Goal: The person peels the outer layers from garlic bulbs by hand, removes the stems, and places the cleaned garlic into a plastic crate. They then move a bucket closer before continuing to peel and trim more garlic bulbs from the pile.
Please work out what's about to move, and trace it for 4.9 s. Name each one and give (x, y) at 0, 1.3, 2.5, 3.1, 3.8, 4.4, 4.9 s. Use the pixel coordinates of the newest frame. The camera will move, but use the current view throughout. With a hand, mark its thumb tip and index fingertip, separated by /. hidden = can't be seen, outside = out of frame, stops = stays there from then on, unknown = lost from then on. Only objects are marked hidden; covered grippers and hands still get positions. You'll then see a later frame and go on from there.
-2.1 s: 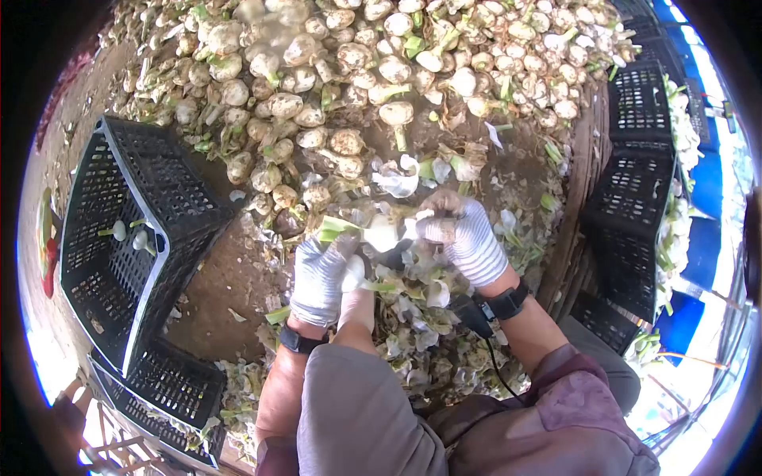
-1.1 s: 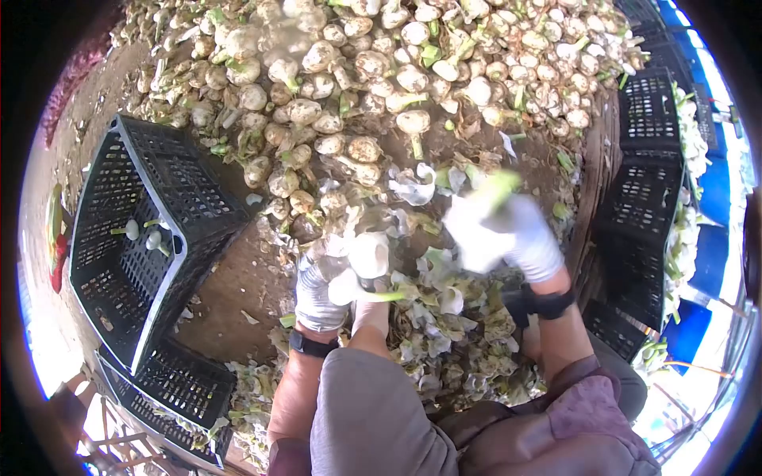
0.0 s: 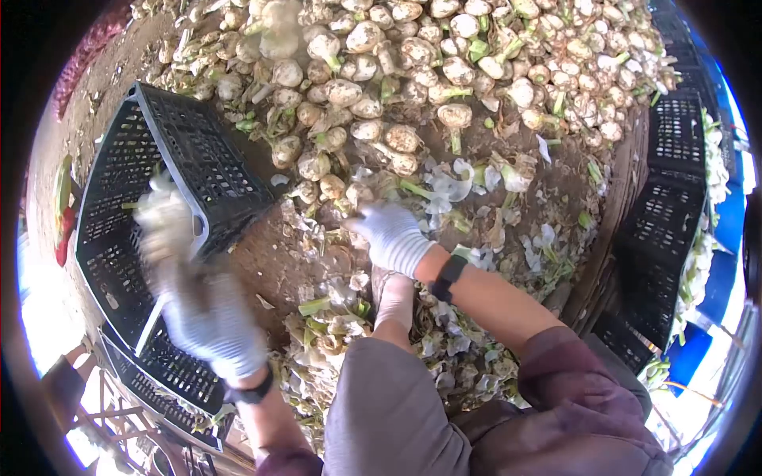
white garlic bulb with green stem: (164, 214) (165, 174) stops
garlic bulb with green stem: (360, 195) (436, 228) (414, 222) (420, 220) (408, 212) (407, 209) (422, 220)
left hand: (206, 255)/(167, 231) (449, 241)/(440, 203) (427, 237)/(416, 196) (433, 237)/(415, 195) (414, 222)/(407, 187) (416, 201)/(416, 191) (408, 193)/(428, 197)
right hand: (373, 238)/(357, 224) (461, 197)/(455, 194) (474, 186)/(469, 173) (443, 192)/(447, 174) (437, 208)/(433, 196) (436, 226)/(441, 205) (474, 191)/(479, 161)

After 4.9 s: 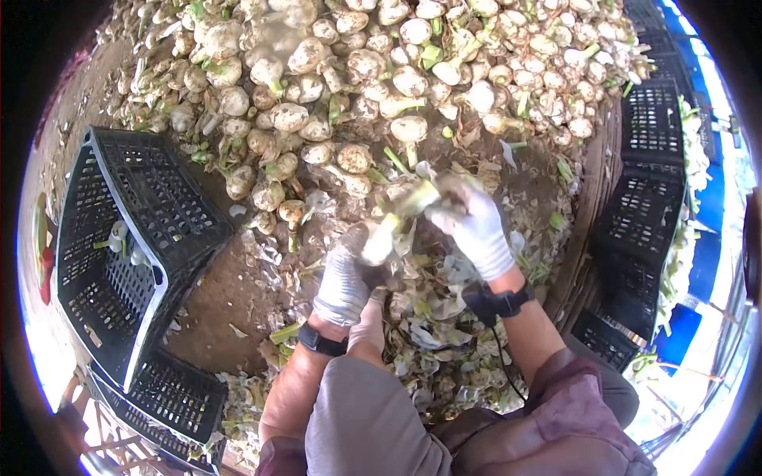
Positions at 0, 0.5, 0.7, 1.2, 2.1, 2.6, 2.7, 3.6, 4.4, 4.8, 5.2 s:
garlic bulb with green stem: (377, 246) (397, 258) (395, 232) (394, 228) (402, 224) (417, 207) (409, 210) (408, 211) (436, 220) (447, 232) (473, 231)
left hand: (356, 224)/(379, 224) (365, 230)/(349, 207) (388, 252)/(384, 226) (383, 222)/(381, 214) (385, 228)/(387, 228) (399, 253)/(398, 237) (391, 224)/(391, 205) (389, 225)/(400, 226) (433, 232)/(422, 203) (428, 237)/(434, 216) (441, 269)/(438, 244)
right hand: (428, 212)/(432, 180) (415, 236)/(409, 232) (432, 217)/(428, 206) (418, 243)/(412, 229) (421, 246)/(410, 233) (446, 218)/(452, 201) (432, 229)/(435, 213) (427, 228)/(423, 215) (448, 229)/(461, 219) (464, 231)/(473, 222) (496, 214)/(474, 210)

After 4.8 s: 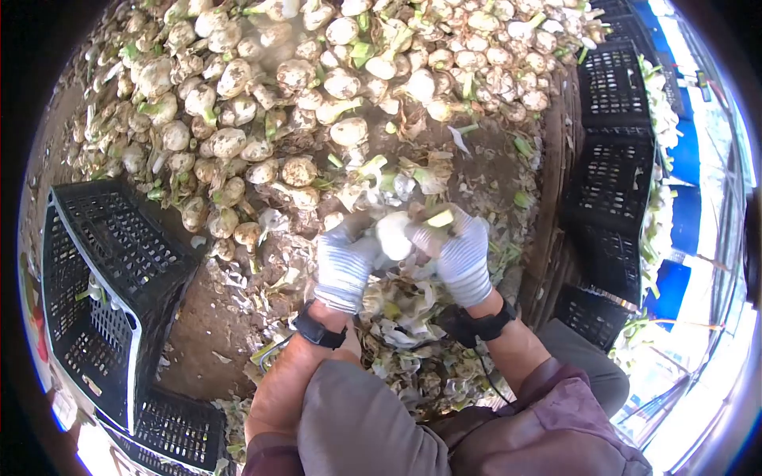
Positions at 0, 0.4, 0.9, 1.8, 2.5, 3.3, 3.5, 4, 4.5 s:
garlic bulb with green stem: (394, 234) (426, 226) (409, 217) (410, 261) (592, 281) (550, 374) (565, 414) (609, 463) (675, 295)
left hand: (377, 241)/(382, 219) (393, 274)/(388, 248) (433, 316)/(436, 305) (397, 282)/(372, 274) (428, 330)/(440, 295) (501, 392)/(513, 308) (516, 434)/(539, 360) outside (352, 400)/(335, 377)
right hand: (409, 232)/(418, 220) (447, 206)/(425, 205) (430, 201)/(411, 205) (438, 260)/(436, 251) (633, 264)/(602, 282) (591, 399)/(607, 369) (600, 431)/(613, 405) (653, 359)/(618, 413) (677, 303)/(673, 302)

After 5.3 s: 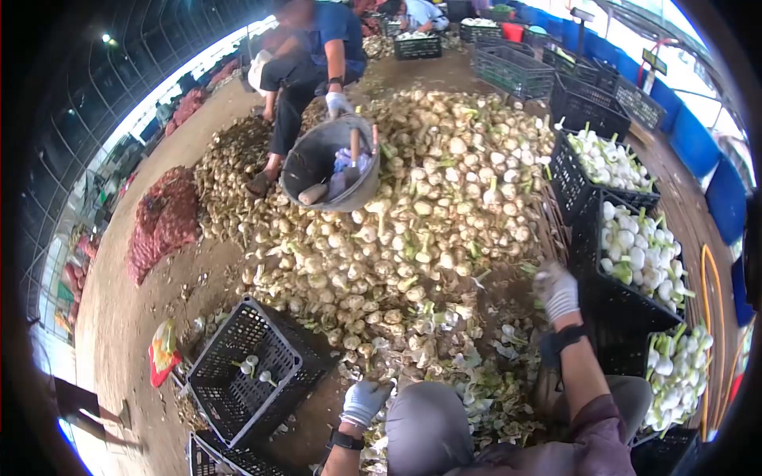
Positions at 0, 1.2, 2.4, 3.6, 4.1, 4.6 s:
dark bucket with tools: (331, 164) (327, 167) (423, 266) (462, 298) stops
left hand: (391, 387)/(382, 392) (370, 385)/(367, 389) (374, 409)/(371, 414) (221, 457)/(208, 455) (221, 460)/(211, 452) unknown
right hand: (547, 261)/(543, 266) (355, 185)/(366, 192) (483, 298)/(478, 294) (528, 324)/(525, 325) (510, 333)/(514, 334) unknown

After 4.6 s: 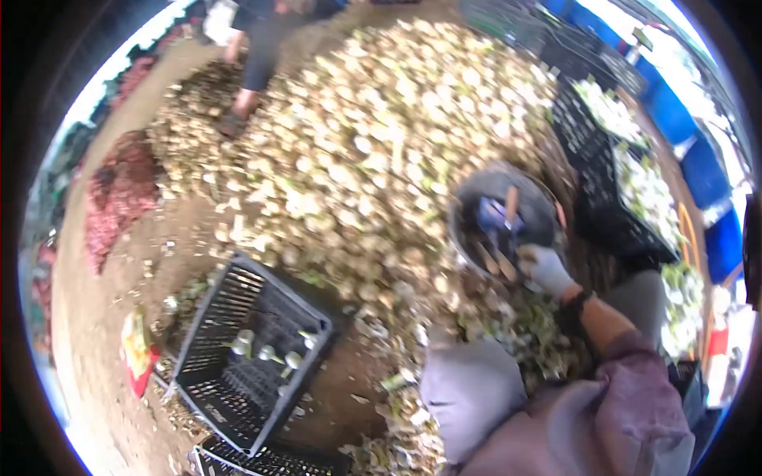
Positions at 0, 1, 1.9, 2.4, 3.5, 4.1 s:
garlic bulb with green stem: hidden (400, 262) (403, 280) (405, 288) (401, 297) (413, 312)

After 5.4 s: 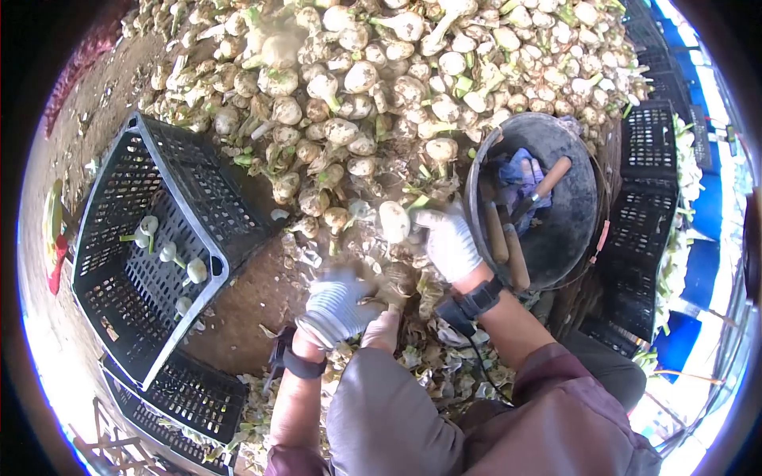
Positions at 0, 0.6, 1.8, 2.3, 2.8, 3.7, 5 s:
garlic bulb with green stem: (393, 221) (354, 245) (374, 230) (151, 300) (130, 277) stops
garlic bulb with green stem: (337, 219) (337, 219) (337, 219) (330, 213) (338, 246) (341, 262) (358, 255)
left hand: (379, 300)/(375, 290) (354, 244)/(356, 230) (345, 248)/(346, 243) (374, 306)/(369, 298) (347, 262)/(323, 227) (336, 267)/(336, 248) (329, 253)/(330, 238)
right hand: (417, 214)/(411, 214) (384, 253)/(379, 235) (414, 224)/(403, 225) (328, 230)/(323, 215) (357, 237)/(350, 235) (362, 252)/(349, 233) (371, 243)/(365, 238)

